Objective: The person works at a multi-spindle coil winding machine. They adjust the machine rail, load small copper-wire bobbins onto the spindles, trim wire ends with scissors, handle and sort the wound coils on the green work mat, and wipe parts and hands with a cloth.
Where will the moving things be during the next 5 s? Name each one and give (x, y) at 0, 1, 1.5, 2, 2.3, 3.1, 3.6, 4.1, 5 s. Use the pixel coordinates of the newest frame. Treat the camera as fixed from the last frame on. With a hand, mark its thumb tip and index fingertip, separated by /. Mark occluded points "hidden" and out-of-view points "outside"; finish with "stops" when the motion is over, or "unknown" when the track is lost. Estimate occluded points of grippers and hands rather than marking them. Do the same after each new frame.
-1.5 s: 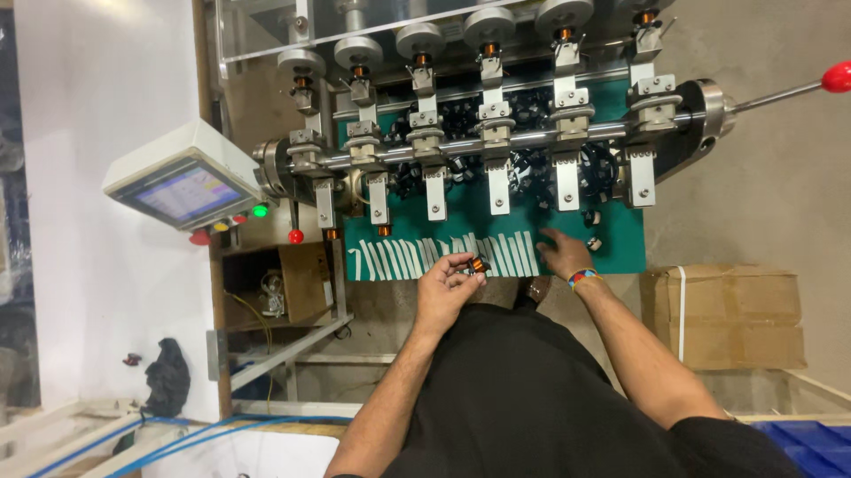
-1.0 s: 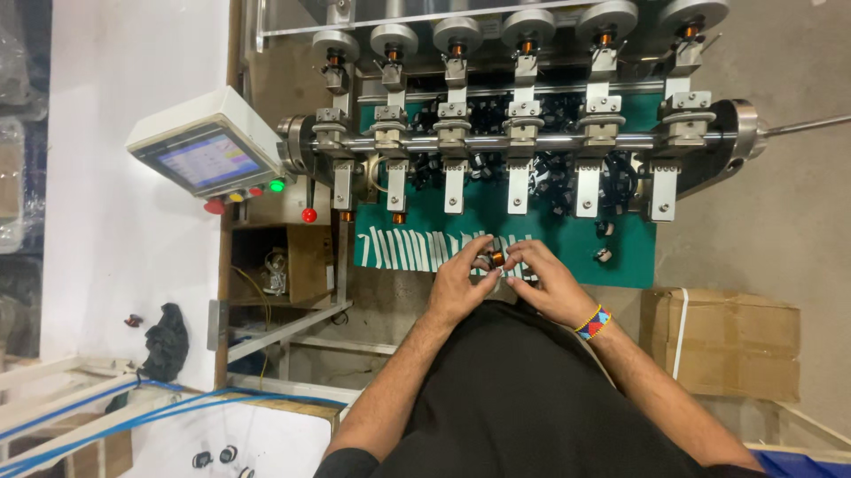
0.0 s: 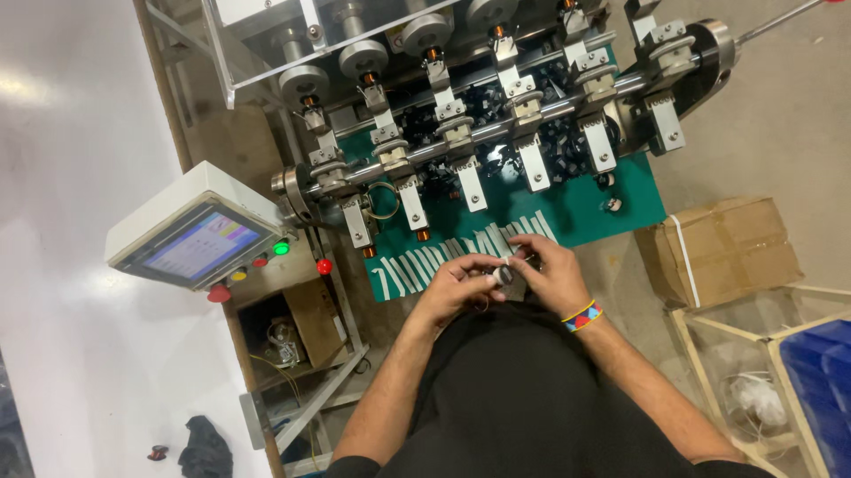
copper-wound black bobbin: (504, 275) (585, 222) (590, 188) stops
copper-wound black bobbin: (423, 235) (423, 235) (423, 235) (422, 231) (452, 285) (493, 231) (500, 244) (493, 249) (500, 258)
white tape strip: (545, 226) (545, 226) (545, 226) (545, 226) (545, 226) (545, 226) (545, 226) (533, 252) (510, 259)
left hand: (492, 278)/(500, 257) (473, 222)/(454, 223) (393, 241)/(390, 239) (436, 262)/(436, 257) (454, 301)/(451, 270) (497, 249)/(488, 228) (508, 255)/(490, 238) (500, 261)/(487, 243) (484, 260)/(492, 251)
right hand: (517, 256)/(516, 246) (577, 229)/(578, 217) (544, 251)/(536, 239) (427, 228)/(427, 245) (463, 262)/(473, 291) (517, 246)/(520, 248) (539, 232)/(535, 219) (532, 244)/(531, 238) (518, 263)/(518, 258)

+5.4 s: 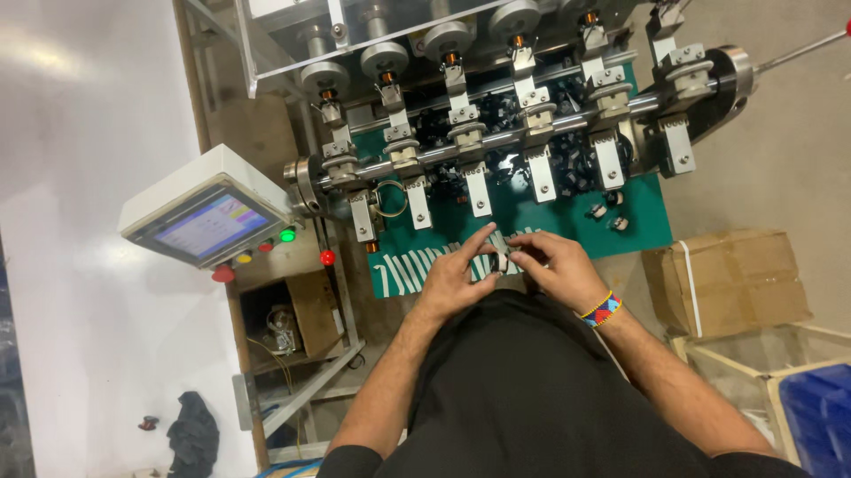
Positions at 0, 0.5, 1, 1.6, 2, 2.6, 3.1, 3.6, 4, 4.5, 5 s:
copper-wound black bobbin: (503, 262) (534, 268) (576, 207) stops
copper-wound black bobbin: (371, 246) (371, 246) (371, 246) (371, 246) (375, 241) (423, 272) (513, 270) (526, 222) (508, 256) (496, 252) (465, 258)
white tape strip: (541, 241) (541, 241) (541, 241) (541, 241) (541, 241) (541, 241) (541, 241) (541, 241) (544, 244) (514, 277) (487, 270)
left hand: (494, 279)/(490, 224) (543, 266)/(525, 241) (361, 224)/(349, 215) (339, 238)/(343, 232) (399, 250)/(405, 249) (422, 286)/(426, 259) (500, 268)/(505, 248) (523, 238)/(510, 219) (510, 270)/(496, 251) (500, 270)/(495, 233) (476, 271)/(476, 246)
right hand: (516, 255)/(514, 244) (553, 274)/(549, 257) (551, 246)/(555, 233) (434, 297)/(436, 283) (392, 251)/(391, 245) (443, 253)/(447, 282) (519, 248)/(520, 247) (541, 258)/(539, 263) (539, 229)/(538, 223) (511, 256)/(512, 244) (497, 290)/(493, 295)

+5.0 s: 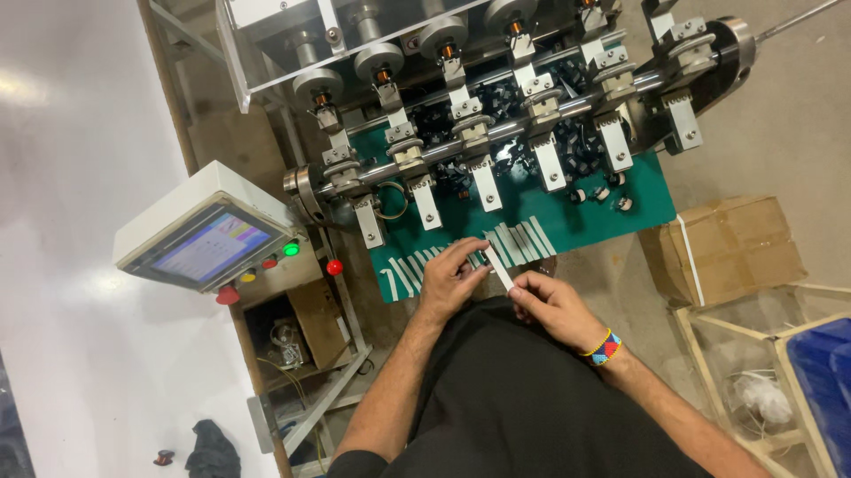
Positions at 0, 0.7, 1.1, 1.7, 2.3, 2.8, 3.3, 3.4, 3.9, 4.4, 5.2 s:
copper-wound black bobbin: (476, 259) (517, 236) (561, 258) (594, 206) stops
copper-wound black bobbin: hidden hidden hidden hidden (512, 260) (508, 249) (512, 233) (510, 232) (513, 239) (468, 231) (461, 240)
white tape strip: (499, 268) (508, 236) hidden hidden hidden hidden hidden hidden hidden hidden hidden
left hand: (487, 270)/(484, 245) (509, 251)/(495, 209) (553, 264)/(539, 234) (475, 186)/(462, 187) (498, 255)/(512, 258) (504, 254)/(509, 247) (512, 243)/(507, 228) (511, 240)/(507, 224) (518, 251)/(510, 227) (467, 245)/(468, 215) (460, 248)/(460, 231)
right hand: (512, 288)/(508, 294) (531, 245)/(522, 229) (566, 268)/(556, 252) (582, 262)/(578, 243) (518, 276)/(515, 241) (512, 274)/(505, 218) (555, 243)/(544, 241) (565, 239)/(556, 248) (589, 252)/(574, 256) (557, 298)/(542, 295) (559, 283)/(566, 258)

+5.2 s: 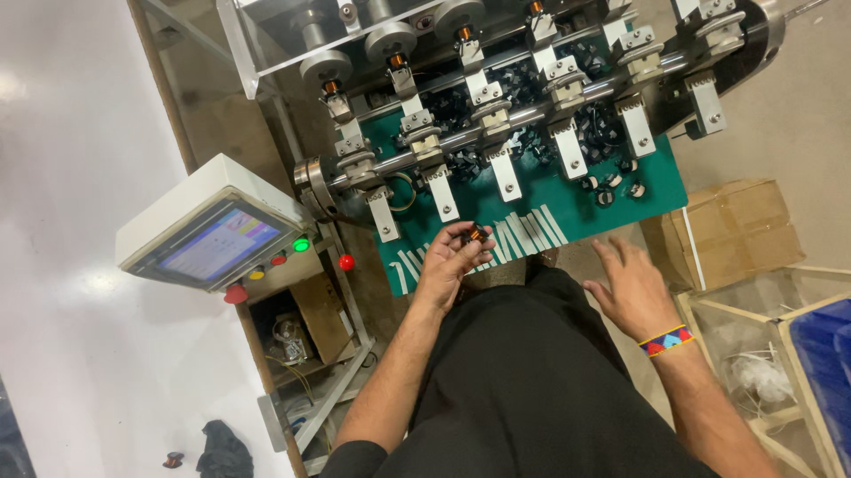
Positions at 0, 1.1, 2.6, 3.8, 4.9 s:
copper-wound black bobbin: (475, 235) (489, 234) (521, 238) (541, 215) (520, 242)
white tape strip: (553, 223) (553, 223) (553, 223) (553, 223) (540, 268)
left hand: (474, 243)/(472, 225) (488, 244)/(478, 224) (517, 254)/(514, 225) (540, 231)/(527, 207) (526, 253)/(511, 233)
right hand: (579, 277)/(584, 251) (503, 287)/(508, 276) (538, 259)/(537, 269) (565, 246)/(562, 249) (547, 254)/(542, 244)

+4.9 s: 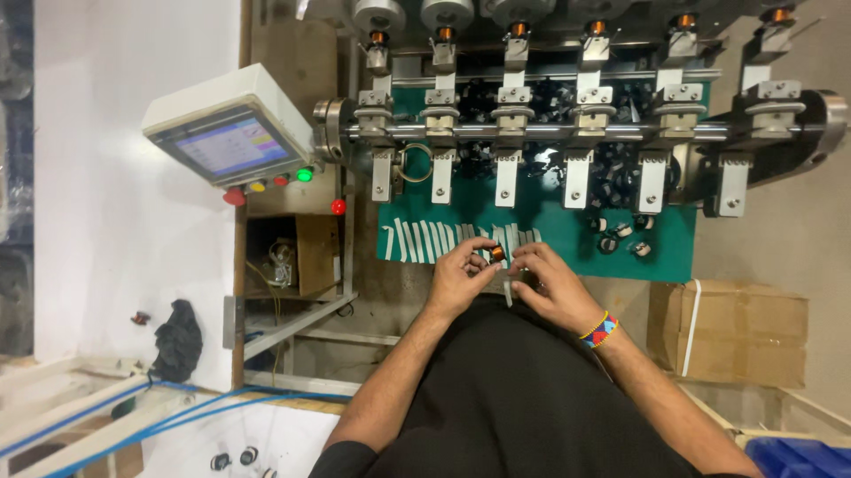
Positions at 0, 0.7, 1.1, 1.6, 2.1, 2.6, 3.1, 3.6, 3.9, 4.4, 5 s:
copper-wound black bobbin: (495, 254) (487, 252) (505, 274) (563, 269) (610, 246) (620, 249) stops
white tape strip: (507, 285) (492, 270) (501, 273) hidden hidden hidden hidden hidden hidden hidden hidden
empty black bobbin: hidden hidden hidden hidden hidden hidden hidden hidden hidden (461, 227) (514, 232)
handful of empty black bobbins: hidden hidden hidden hidden hidden hidden hidden hidden hidden (454, 247) (492, 256)
left hand: (500, 267)/(494, 243) (481, 262)/(490, 244) (492, 266)/(509, 250) (558, 282)/(561, 233) (551, 241)/(522, 212) (504, 178)/(476, 149) (505, 178)/(483, 146) (496, 184)/(490, 158) (474, 176)/(473, 167) (466, 224)/(475, 235) (512, 229)/(519, 245)
right hand: (521, 276)/(521, 265) (503, 287)/(503, 285) (523, 258)/(528, 241) (573, 270)/(572, 259) (609, 258)/(611, 254) (583, 297)/(590, 288) (569, 337)/(570, 341) (566, 333)/(565, 334) (561, 332)/(561, 329) (492, 241)/(494, 226) (518, 252)/(520, 240)

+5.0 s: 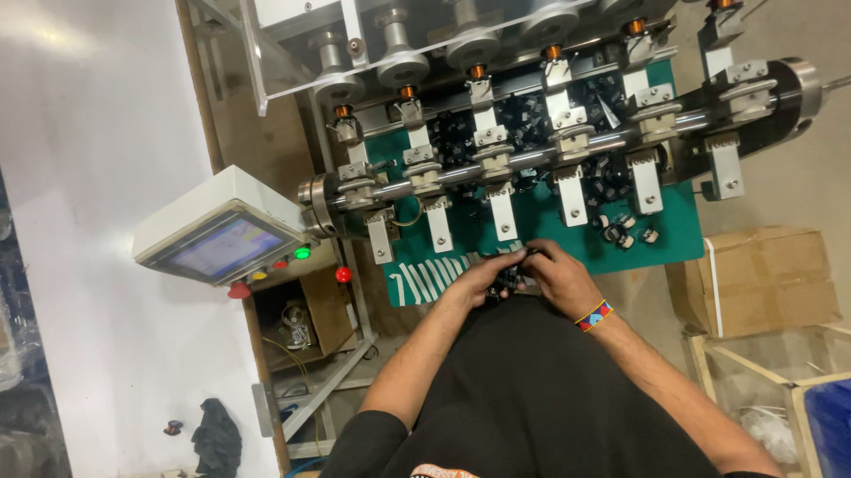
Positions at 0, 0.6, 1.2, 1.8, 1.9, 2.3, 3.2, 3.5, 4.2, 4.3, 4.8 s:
empty black bobbin: (524, 258) (601, 244) (716, 208) stops
empty black bobbin: hidden hidden hidden (649, 247) (659, 247) (632, 216) (646, 216) stops
empty black bobbin: hidden hidden hidden hidden hidden (568, 259) (577, 235) stops
empty black bobbin: hidden hidden hidden hidden hidden hidden (524, 287) (509, 281) (512, 274) (514, 270) (518, 242)
handful of empty black bobbins: (505, 279) hidden hidden (607, 255) (619, 257) (550, 287) (518, 305) (507, 308) (480, 307) (476, 307) (459, 307)
left hand: (518, 248)/(528, 260) (520, 227)/(509, 232) (488, 216)/(479, 211) (627, 259)/(625, 238) (640, 261)/(642, 238) (565, 257)/(553, 241) (533, 266)/(543, 266) (526, 282)/(527, 271) (507, 289)/(506, 256) (508, 288)/(494, 254) (457, 288)/(472, 282)
right hand: (531, 272)/(530, 260) (596, 254)/(593, 244) (698, 211)/(684, 207) (656, 241)/(625, 246) (640, 247)/(622, 242) (619, 223)/(611, 217) (571, 239)/(564, 234) (577, 227)/(567, 228) (516, 280)/(514, 269) (520, 269)/(515, 262) (528, 236)/(517, 241)

